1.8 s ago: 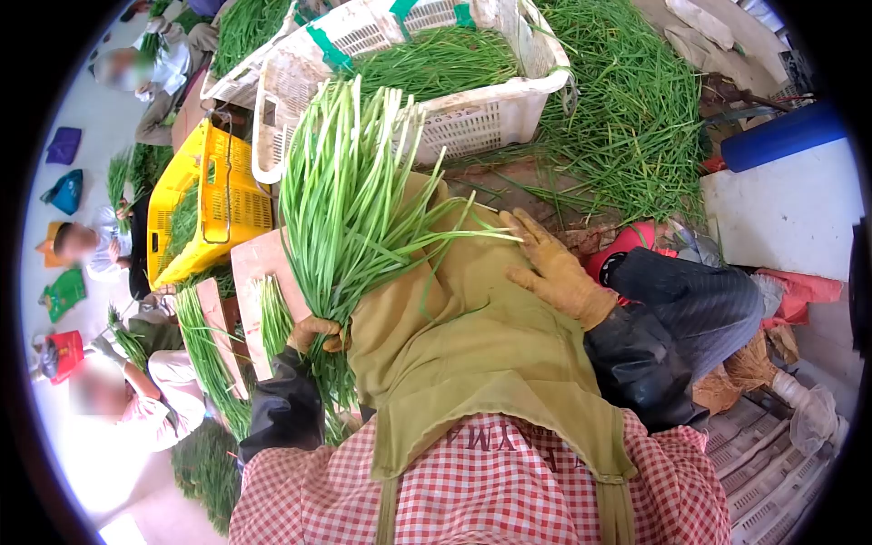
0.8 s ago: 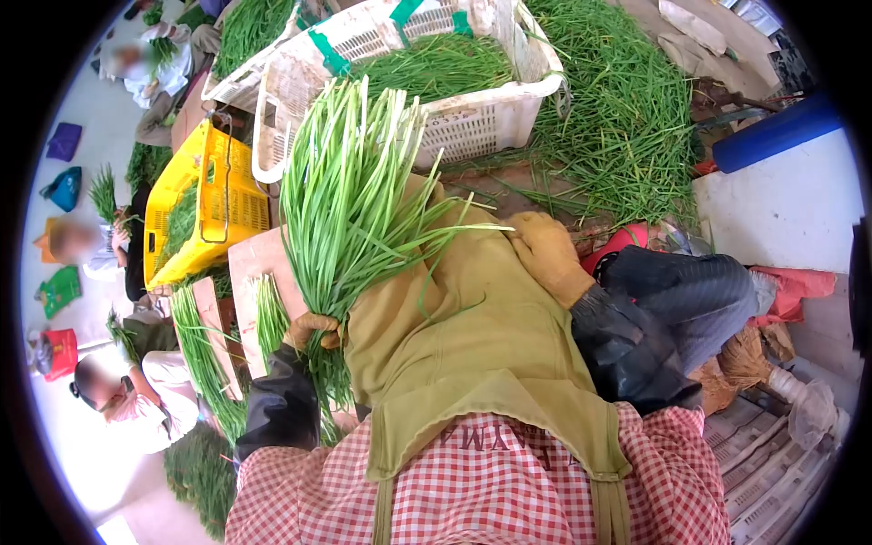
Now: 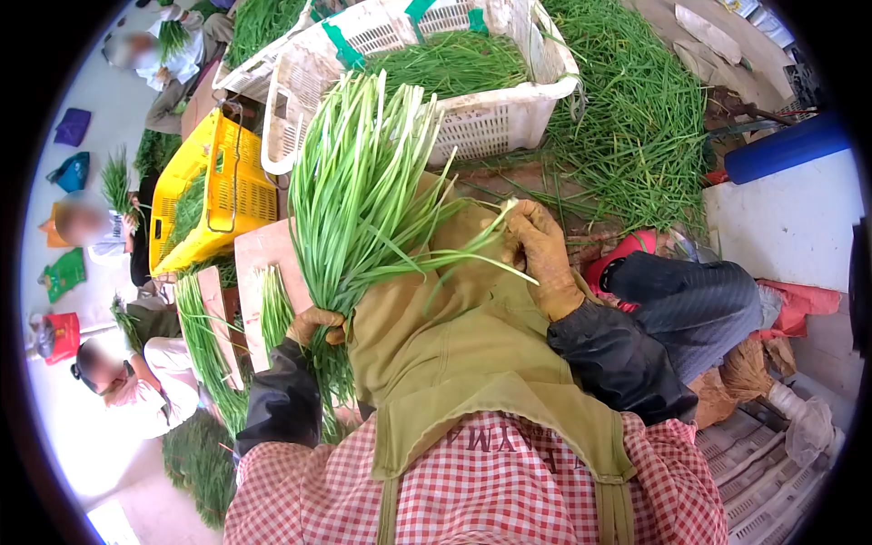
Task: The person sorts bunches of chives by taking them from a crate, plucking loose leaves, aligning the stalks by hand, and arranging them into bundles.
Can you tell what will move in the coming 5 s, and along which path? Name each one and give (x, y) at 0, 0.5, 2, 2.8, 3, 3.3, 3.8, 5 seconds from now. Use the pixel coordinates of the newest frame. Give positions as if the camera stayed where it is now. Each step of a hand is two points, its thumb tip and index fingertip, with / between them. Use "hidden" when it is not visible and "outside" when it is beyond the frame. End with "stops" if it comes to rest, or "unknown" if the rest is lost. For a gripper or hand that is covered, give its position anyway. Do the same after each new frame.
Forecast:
large bunch of green chives: (354, 211) (357, 212) (380, 209) (504, 272) (500, 287) (545, 275) (530, 264) (503, 267)
left hand: (334, 319)/(345, 321) (335, 318)/(345, 317) (349, 334)/(352, 330) (396, 401)/(382, 320) (435, 233)/(418, 157) (574, 162)/(605, 187) (539, 174)/(586, 205) (503, 168)/(547, 202)
right hand: (510, 220)/(502, 207) (505, 237)/(478, 218) (468, 138)/(451, 137) (578, 156)/(535, 150) (605, 167)/(557, 159) (622, 180)/(577, 168) (689, 265)/(645, 243) (569, 224)/(576, 226)

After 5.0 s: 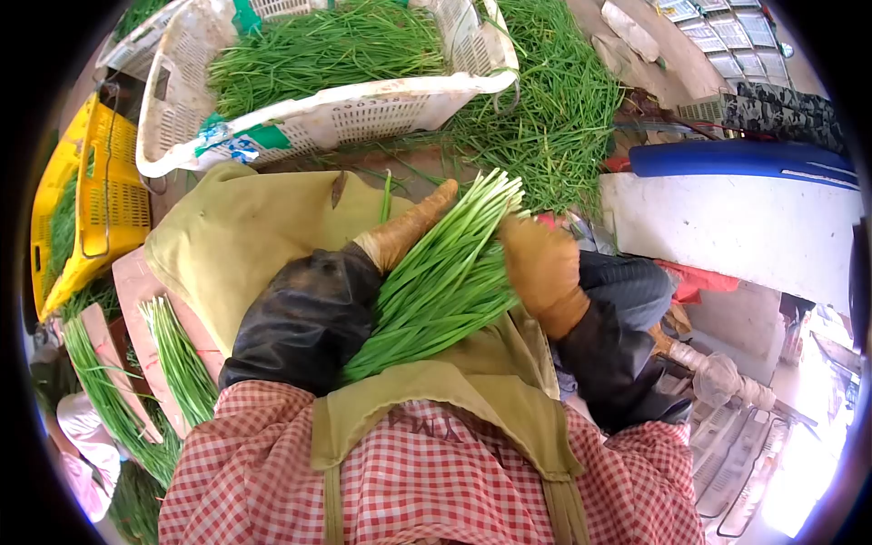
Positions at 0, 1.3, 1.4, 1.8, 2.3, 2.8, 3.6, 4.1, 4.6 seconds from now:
large bunch of green chives: (443, 283) (460, 313) (483, 307) (711, 145) (442, 28) (372, 98) (365, 130) stops
left hand: (446, 176)/(489, 214) (488, 211)/(513, 251) (456, 169)/(500, 214) (448, 208)/(422, 201) (334, 103)/(428, 99) (379, 176)/(428, 175) (393, 187)/(430, 178) (399, 196)/(414, 189) (400, 197)/(419, 191)
right hand: (510, 236)/(515, 237) (569, 222)/(559, 187) (636, 209)/(619, 171) unknown

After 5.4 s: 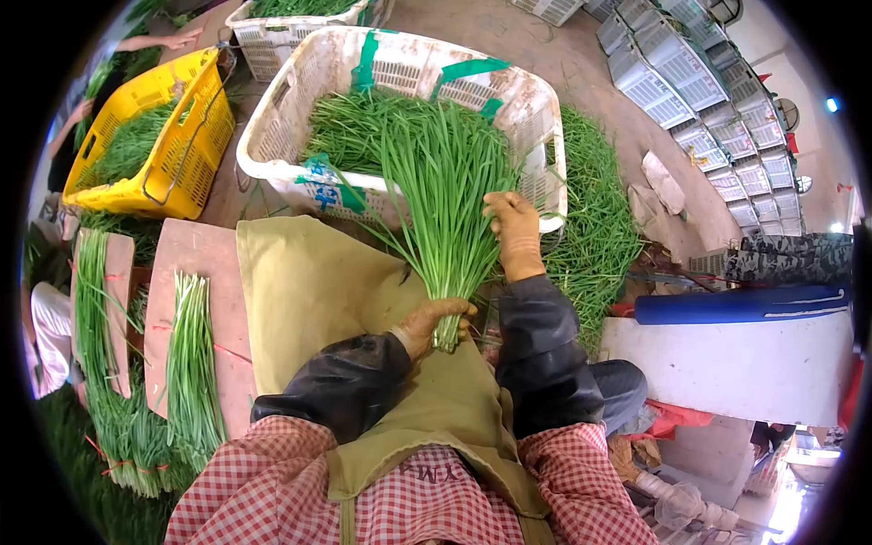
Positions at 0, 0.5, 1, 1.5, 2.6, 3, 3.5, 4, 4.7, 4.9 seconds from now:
large bunch of green chives: (447, 218) (447, 216) (450, 211) (445, 205) (473, 229) (467, 237) (470, 236) (453, 229) stops
left hand: (461, 303)/(471, 309) (462, 304)/(471, 311) (458, 303)/(468, 310) (461, 299)/(469, 310) (471, 297)/(470, 289) (438, 282)/(465, 284) (442, 280)/(463, 282) (435, 280)/(453, 278) (444, 293)/(463, 292) (446, 292)/(466, 292)
right hand: (494, 195)/(494, 198) (531, 168)/(515, 183) (532, 183)/(527, 183) (488, 131)/(496, 123) (471, 252)/(473, 243) (496, 260)/(475, 257) (488, 258)/(485, 250) (472, 269)/(469, 256) (428, 261)/(418, 252) (447, 255)/(443, 237)

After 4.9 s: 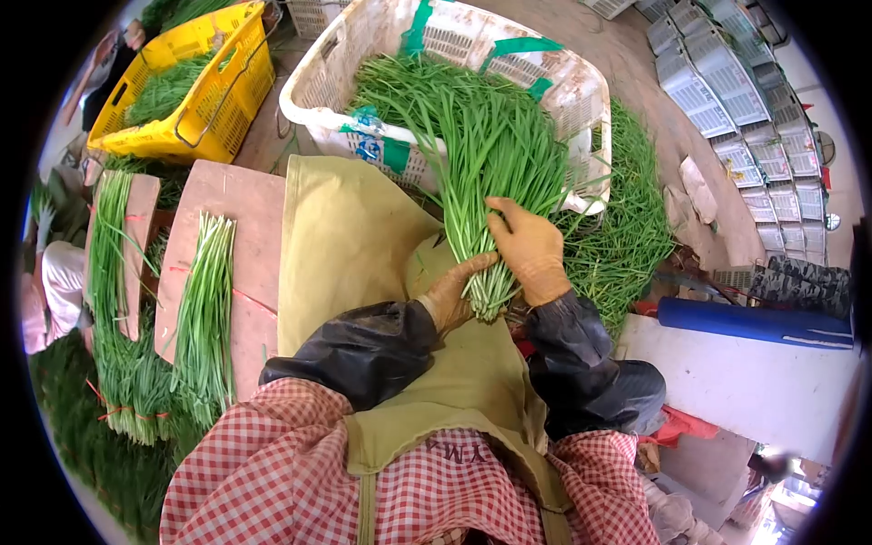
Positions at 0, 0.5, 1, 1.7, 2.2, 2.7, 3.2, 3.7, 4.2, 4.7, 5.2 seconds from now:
large bunch of green chives: (496, 191) (492, 198) (487, 195) (495, 196) (501, 201) (511, 201) (411, 260) (407, 222) (430, 218) (422, 298) (418, 276)
left hand: (487, 257)/(505, 260) (476, 242)/(502, 248) (476, 246)/(502, 251) (490, 255)/(506, 259) (486, 247)/(513, 263) (483, 275)/(481, 270) (263, 237)/(307, 198) (264, 258)/(296, 216) (282, 249)/(293, 207) (317, 234)/(376, 200) (277, 264)/(260, 203)
right hand: (492, 219)/(490, 201) (505, 206)/(512, 201) (493, 189)/(497, 185) (580, 133)/(585, 136) (557, 245)/(529, 260) (538, 204)/(510, 193) (645, 249)/(641, 237) (502, 277)/(503, 274) (596, 284)/(590, 280) (383, 276)/(405, 134) (365, 290)/(390, 209)

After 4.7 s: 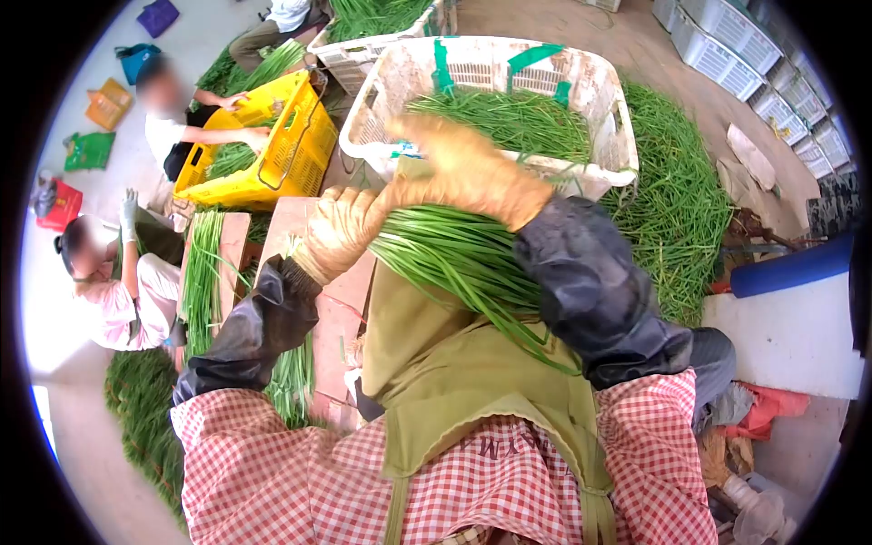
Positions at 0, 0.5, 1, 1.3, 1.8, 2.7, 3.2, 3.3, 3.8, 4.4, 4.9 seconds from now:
large bunch of green chives: (450, 252) (455, 235) (398, 118) (433, 287) (502, 307) (489, 330) (311, 319) (282, 324) (296, 334) (288, 324) (291, 329)
left hand: (364, 211)/(397, 177) (344, 252)/(327, 206) (435, 76)/(436, 34) (507, 248)/(513, 255) (551, 242)/(577, 287) (520, 278)/(538, 302) (262, 358)/(302, 349) (244, 358)/(270, 355) (251, 373)/(260, 381) (306, 291)/(262, 268) (305, 291)/(269, 273)
right hand: (388, 203)/(399, 125) (407, 254)/(413, 186) (325, 100)/(362, 46) (522, 284)/(517, 273) (644, 233)/(605, 216) (535, 221)/(532, 214) (279, 179)/(276, 166) (263, 197)/(261, 191) (287, 233)/(286, 232) (284, 238)/(284, 237) (277, 249)/(276, 248)

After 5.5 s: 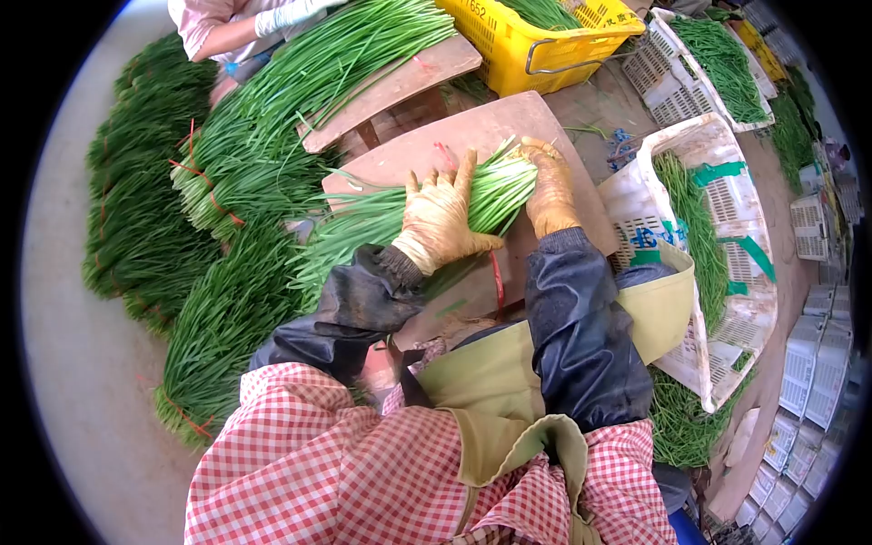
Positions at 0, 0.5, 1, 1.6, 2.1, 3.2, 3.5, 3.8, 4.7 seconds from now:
large bunch of green chives: (409, 225) (405, 222) (442, 215) (443, 232) (470, 229) (676, 396) stops
red plastic tie string: (497, 272) (497, 272) (475, 225) (448, 171) hidden hidden hidden hidden hidden
left hand: (492, 242)/(467, 151) (477, 231)/(463, 179) (481, 224)/(460, 161) (444, 151)/(429, 161) (423, 168)/(422, 161) (657, 201)/(652, 192) (676, 217)/(662, 216) (704, 256)/(690, 245) (753, 281)/(753, 262)
right hand: (523, 149)/(525, 142) (491, 137)/(506, 114) (468, 170)/(480, 168) (467, 177)/(479, 180) (463, 183)/(473, 178) (599, 390)/(598, 382) (616, 441)/(615, 438) (661, 459)/(657, 459) (675, 417)/(675, 415)

